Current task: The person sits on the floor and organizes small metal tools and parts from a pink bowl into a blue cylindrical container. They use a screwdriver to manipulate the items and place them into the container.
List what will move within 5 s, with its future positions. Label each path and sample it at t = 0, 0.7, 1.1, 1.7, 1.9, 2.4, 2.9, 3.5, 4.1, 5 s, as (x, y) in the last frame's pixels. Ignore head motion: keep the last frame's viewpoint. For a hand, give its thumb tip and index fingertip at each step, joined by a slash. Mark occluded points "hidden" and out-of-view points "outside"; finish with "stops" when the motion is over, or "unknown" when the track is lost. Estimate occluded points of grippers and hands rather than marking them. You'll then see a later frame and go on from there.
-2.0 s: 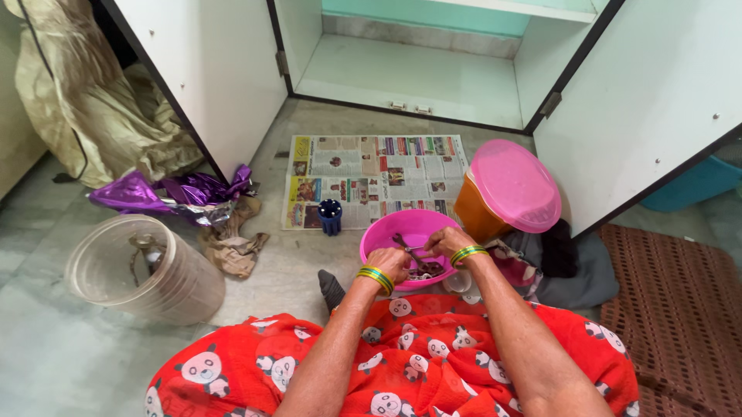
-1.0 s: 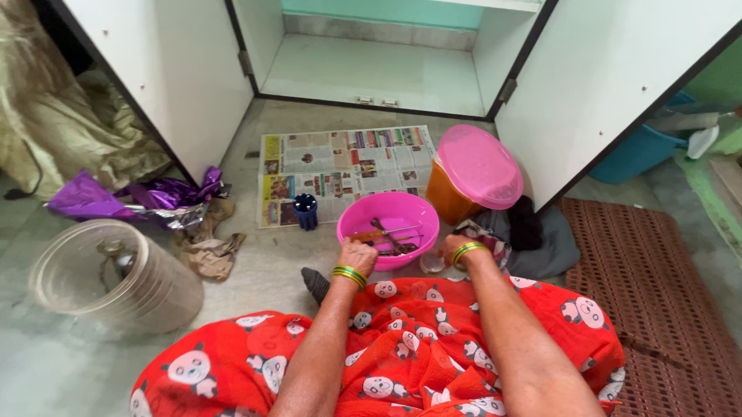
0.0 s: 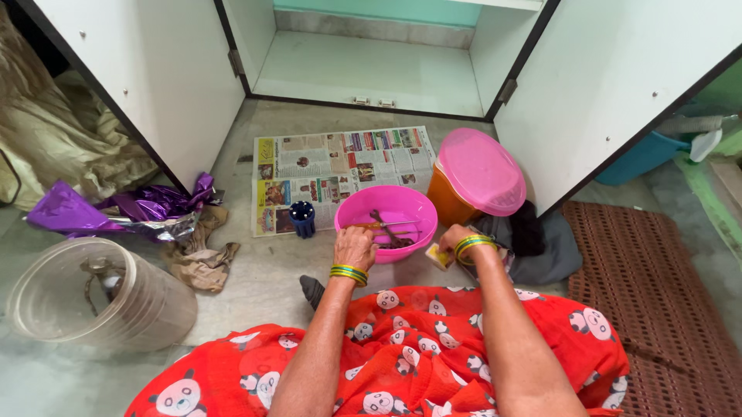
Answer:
pink plastic bowl: (386, 224) (386, 224) (386, 224) (386, 224) (386, 224) (386, 224) (389, 221) (395, 222) (410, 206) (393, 214)
yellow screwdriver handle: (371, 227) (378, 218) (384, 211) stops
metal screwdriver shaft: (399, 224) (408, 217) (415, 212) stops
small round plastic container: (439, 255) (374, 230) (343, 232) hidden hidden hidden (315, 261) stops
left hand: (377, 246)/(371, 240) (372, 247)/(371, 209) (341, 243)/(338, 219) (322, 261)/(319, 249) (322, 259)/(316, 249) (325, 249)/(319, 249) (362, 235)/(336, 219) (360, 243)/(351, 223) (362, 227)/(349, 200) (348, 244)/(328, 218)
right hand: (438, 250)/(442, 252) (395, 233)/(385, 228) (409, 227)/(406, 218) (420, 232)/(427, 212) (426, 217)/(434, 203) (520, 190)/(550, 190) (521, 191)/(521, 194) (512, 190)/(519, 190) (460, 185)/(461, 176) (438, 204)/(439, 186)

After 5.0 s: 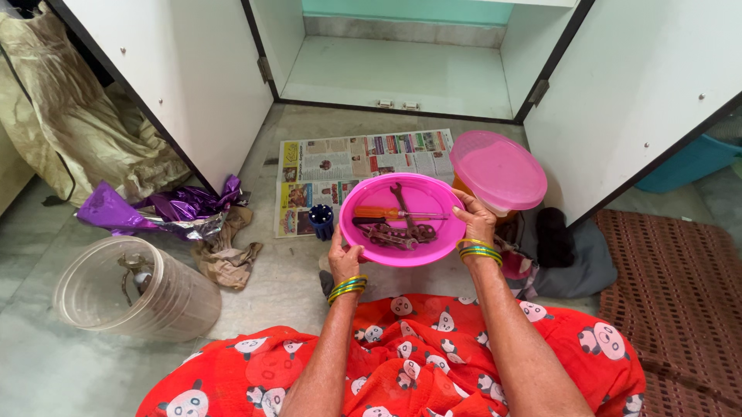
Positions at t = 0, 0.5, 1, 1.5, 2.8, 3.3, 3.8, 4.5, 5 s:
pink plastic bowl: (402, 219) (406, 221) (403, 231) (420, 236) (420, 245) (417, 250) (413, 251) (409, 250) (408, 247)
yellow screwdriver handle: (376, 212) (376, 212) (376, 212) (376, 212) (376, 212) (376, 212) (376, 212) (386, 232) (386, 205)
metal screwdriver shaft: (422, 215) (422, 215) (422, 215) hidden hidden hidden hidden (429, 254) (423, 240)
rusty metal wrench: (405, 206) (405, 206) (405, 206) (414, 221) (410, 232) (416, 236) (413, 239) (412, 244) (410, 248)
left hand: (360, 247)/(341, 220) (362, 247)/(343, 221) (363, 251)/(347, 221) (373, 253)/(360, 224) (371, 257)/(361, 227) (366, 259)/(359, 231) (364, 259)/(356, 231) (365, 259)/(357, 232) (372, 257)/(364, 245)
right hand: (452, 209)/(454, 190) (457, 214)/(459, 197) (418, 220)/(423, 204) (400, 263)/(422, 219) (420, 246)/(414, 217) (424, 246)/(424, 235) (424, 245)/(417, 238) (425, 249)/(418, 250) (428, 235)/(419, 231)

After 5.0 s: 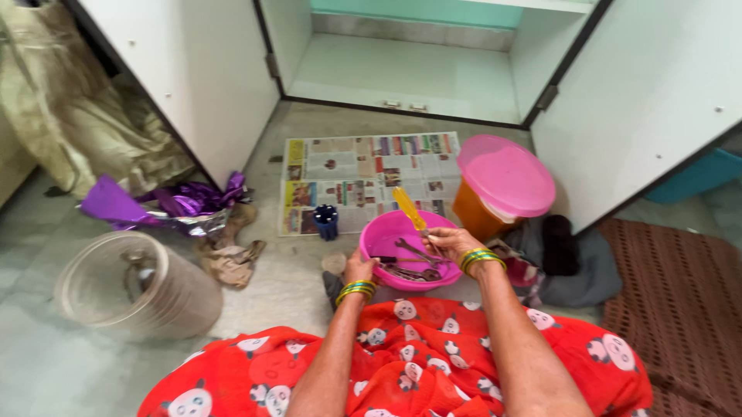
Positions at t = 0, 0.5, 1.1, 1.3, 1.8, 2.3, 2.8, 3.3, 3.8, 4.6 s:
yellow screwdriver handle: (408, 208) (379, 232) (380, 216) (375, 217) (349, 205) (352, 225) (333, 219) (335, 222) stops
metal screwdriver shaft: (432, 243) (413, 253) (399, 245) (398, 245) (400, 237) (403, 235) (398, 235) (397, 242) stops
left hand: (375, 258)/(368, 245) (390, 225)/(385, 208) (383, 210)/(378, 197) (379, 210)/(374, 201) (354, 197)/(348, 191) (356, 217)/(350, 211) (335, 211)/(334, 209) stops
right hand: (433, 237)/(424, 233) (411, 246)/(405, 240) (407, 253)/(401, 248) (407, 254)/(402, 250) (411, 250)/(402, 246) stops

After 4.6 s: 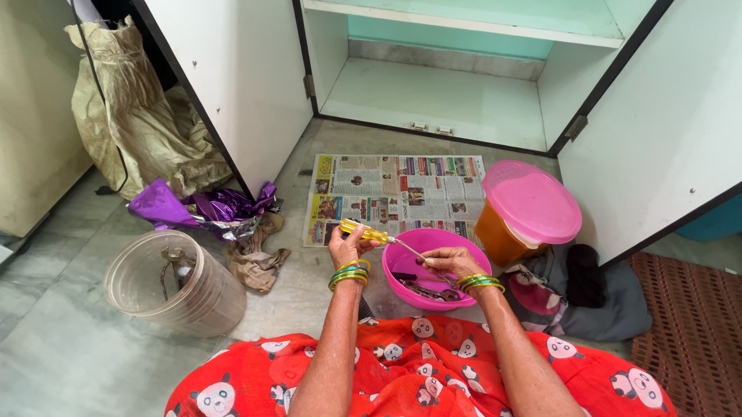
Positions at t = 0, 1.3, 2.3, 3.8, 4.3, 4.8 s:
yellow screwdriver handle: (364, 232) (434, 257) (416, 237) (412, 250) stops
metal screwdriver shaft: (419, 256) (456, 214) (467, 212) (451, 223) (445, 225) (441, 219)
left hand: (360, 224)/(356, 224) (423, 256)/(422, 242) (417, 249)/(422, 229) (416, 260)/(419, 245) stops
right hand: (429, 261)/(421, 257) (473, 208)/(470, 207) (483, 209)/(479, 202) (475, 214)/(473, 205) (469, 219)/(470, 211) (465, 216)/(464, 217)

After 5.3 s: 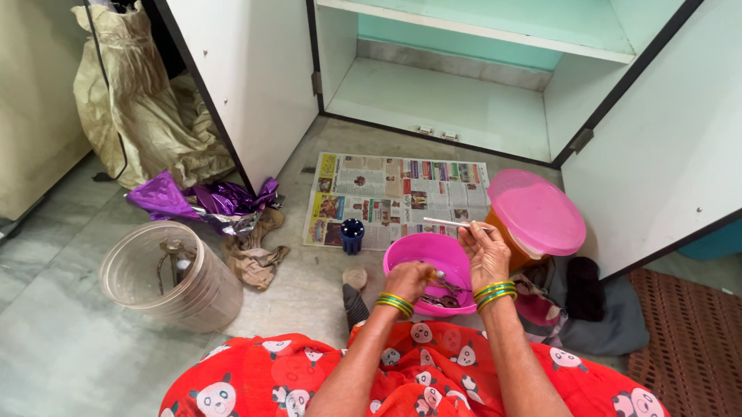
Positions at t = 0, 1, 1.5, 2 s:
metal screwdriver shaft: (452, 224) (422, 240) (430, 233) (375, 224)
left hand: (428, 278)/(434, 277) (425, 299)/(425, 295) (430, 264)/(435, 256) (362, 200)/(367, 203)
right hand: (477, 226)/(479, 226) (438, 247)/(434, 241) (444, 243)/(441, 235) (389, 237)/(383, 232)

